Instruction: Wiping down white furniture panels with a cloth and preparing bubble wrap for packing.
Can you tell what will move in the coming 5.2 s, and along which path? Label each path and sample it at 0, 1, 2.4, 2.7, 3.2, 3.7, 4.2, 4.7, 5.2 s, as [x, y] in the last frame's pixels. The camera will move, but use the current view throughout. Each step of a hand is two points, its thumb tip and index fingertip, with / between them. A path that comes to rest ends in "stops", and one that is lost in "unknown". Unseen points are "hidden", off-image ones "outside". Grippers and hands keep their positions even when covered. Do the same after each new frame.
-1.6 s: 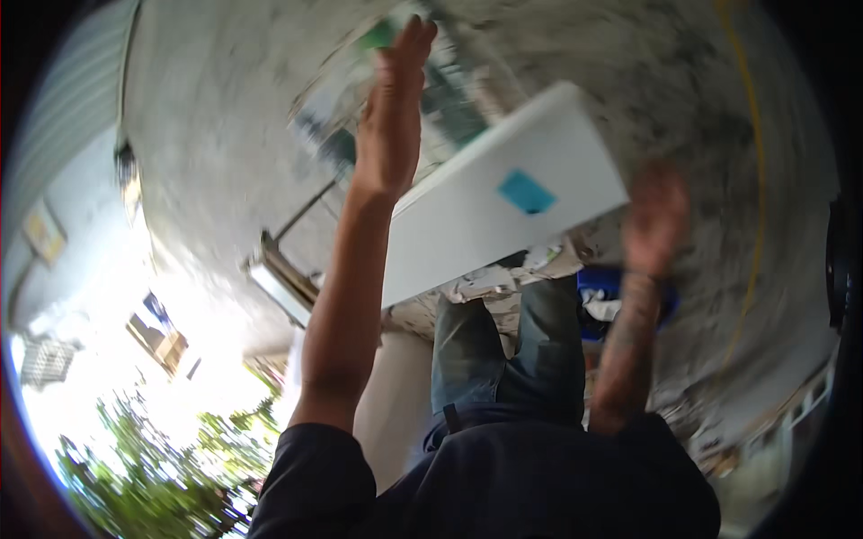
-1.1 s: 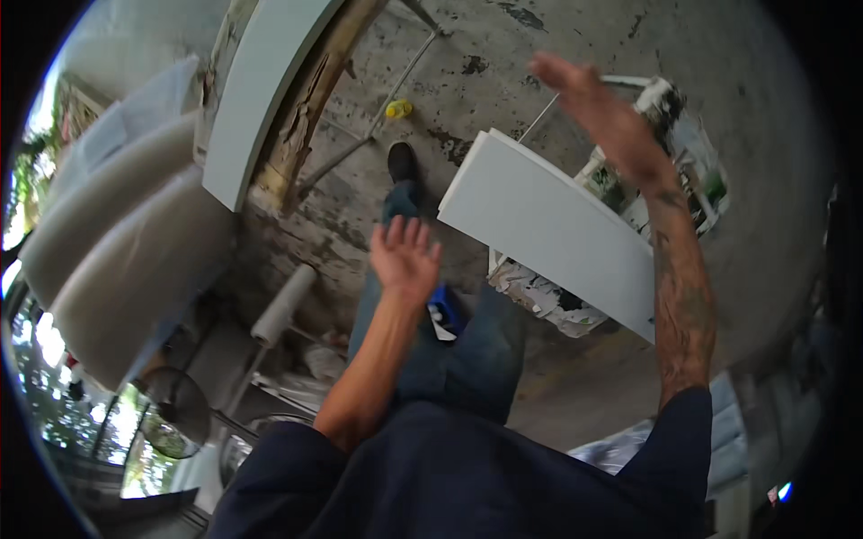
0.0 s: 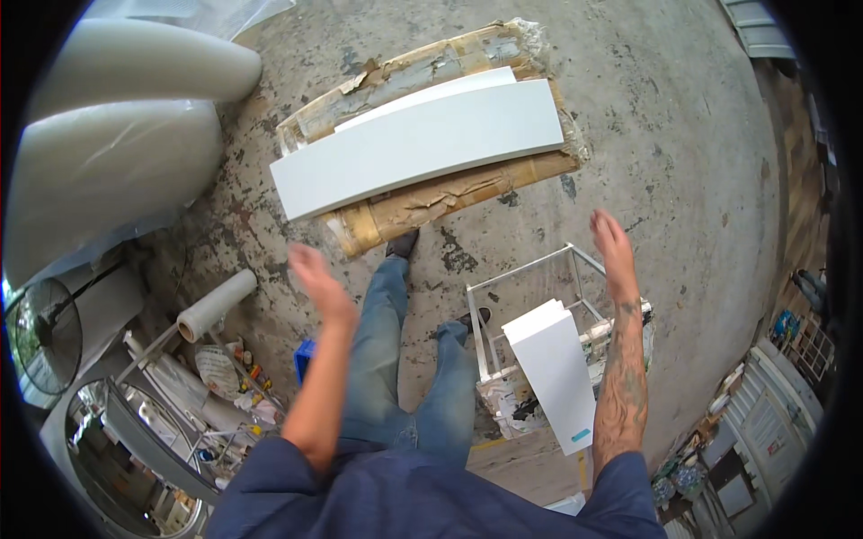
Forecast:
long plain white panel: [418, 143] [605, 309] [559, 394] [502, 360] [540, 367] [585, 432] stops
short white panel with blue label: [431, 93] [431, 93] [431, 93] [431, 93] [431, 93] [431, 93] [426, 122] [385, 137] [549, 373]
left hand: [312, 252]/[297, 244] [238, 178]/[275, 167] [533, 329]/[548, 278] [522, 332]/[510, 282] [484, 317]/[518, 304] [480, 322]/[494, 310] [335, 143]/[327, 141] [287, 147]/[307, 142] [457, 291]/[447, 252]
right hand: [600, 220]/[596, 212] [646, 305]/[665, 304] [575, 439]/[583, 437] [592, 433]/[609, 432] [560, 288]/[530, 285] [578, 284]/[561, 270] [505, 82]/[533, 66] [477, 66]/[484, 56] [611, 393]/[611, 363]

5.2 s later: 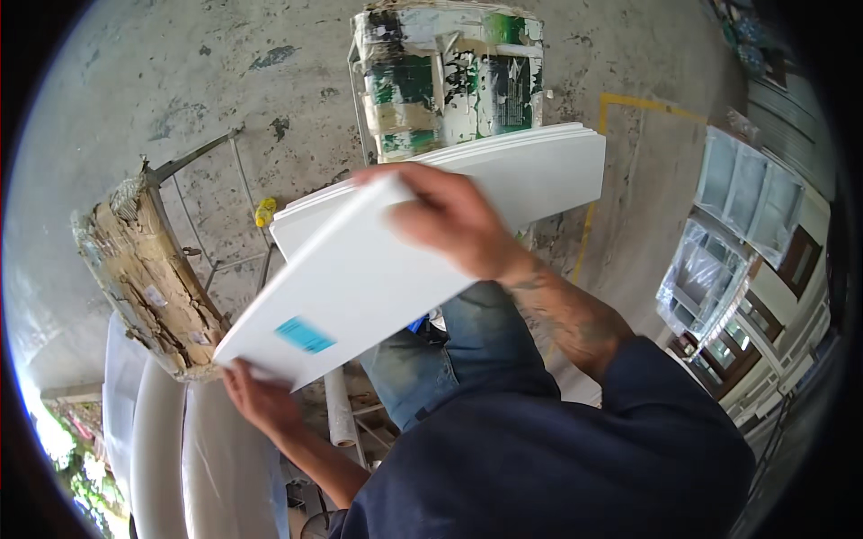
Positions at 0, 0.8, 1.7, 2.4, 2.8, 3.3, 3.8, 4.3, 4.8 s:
short white panel with blue label: [344, 286] [405, 226] [398, 221] [403, 201] [407, 216] [407, 216] hidden hidden hidden
left hand: [235, 358]/[221, 336] [299, 249]/[264, 232] [306, 282]/[256, 273] [375, 206]/[360, 214] [377, 320]/[359, 289] [429, 401]/[425, 399] [383, 420]/[376, 412] [402, 429]/[396, 431] [421, 458]/[418, 453]
right hand: [394, 223]/[358, 184] [516, 187]/[518, 144] [589, 151]/[589, 119] [391, 179]/[360, 150] [381, 126]/[343, 74] [406, 336]/[392, 320] [238, 377]/[229, 370] [251, 462]/[253, 456] outside

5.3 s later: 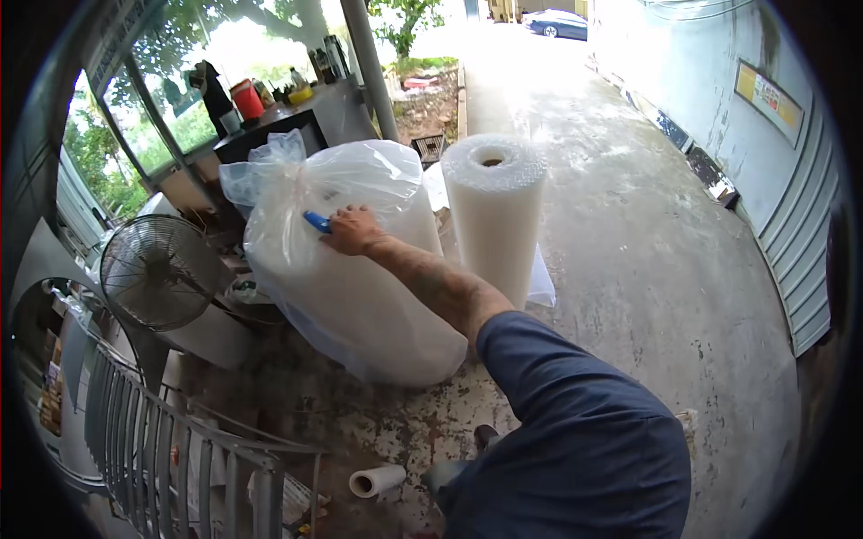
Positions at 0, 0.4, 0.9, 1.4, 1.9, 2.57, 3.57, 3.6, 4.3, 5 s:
blue utility knife: [318, 221] [307, 223] [594, 128] [526, 158] [506, 179] [561, 192] [485, 168] [482, 173] [465, 209] [618, 232]
slim unwrapped bubble wrap roll: [495, 216] [495, 216] [495, 216] [495, 216] [495, 216] [457, 285] [498, 246] [498, 250] [536, 278] [587, 232]
left hand: [389, 513]/[401, 511] [384, 423]/[384, 416] [501, 282]/[494, 259] [539, 250]/[498, 256] [572, 241]/[536, 236] [568, 255]/[539, 258] [657, 234]/[651, 242] [662, 235]/[656, 243] [722, 367]/[718, 379] [740, 386]/[735, 399]
right hand: [325, 239]/[333, 222] [331, 222]/[335, 221] [584, 147]/[579, 143] [524, 161]/[522, 160] [512, 185]/[519, 187] [560, 199]/[562, 203] [511, 177]/[499, 177] [510, 180]/[499, 182] [501, 220]/[480, 215] [637, 227]/[628, 234]

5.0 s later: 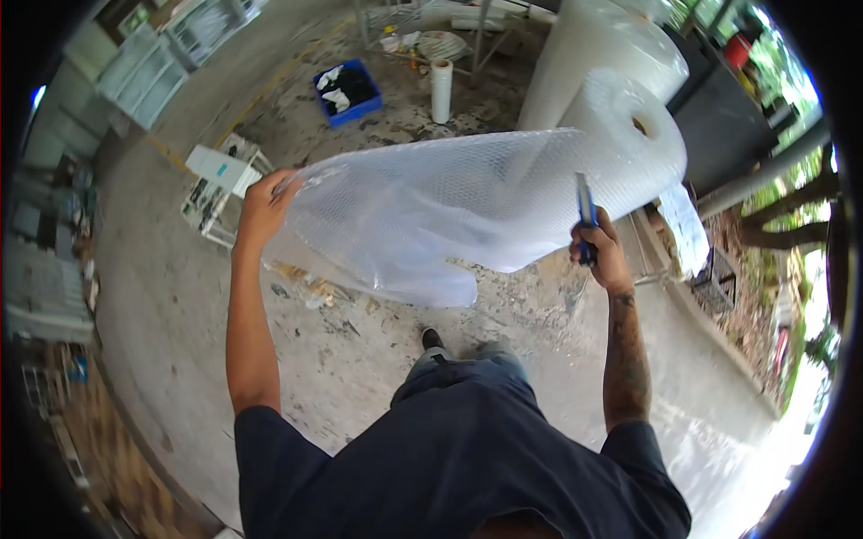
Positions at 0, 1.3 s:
blue utility knife: [587, 216] [508, 183]
slim unwrapped bubble wrap roll: [593, 162] [598, 186]
left hand: [300, 182]/[297, 173] [276, 237]/[276, 233]
right hand: [584, 227]/[579, 212] [512, 195]/[524, 166]

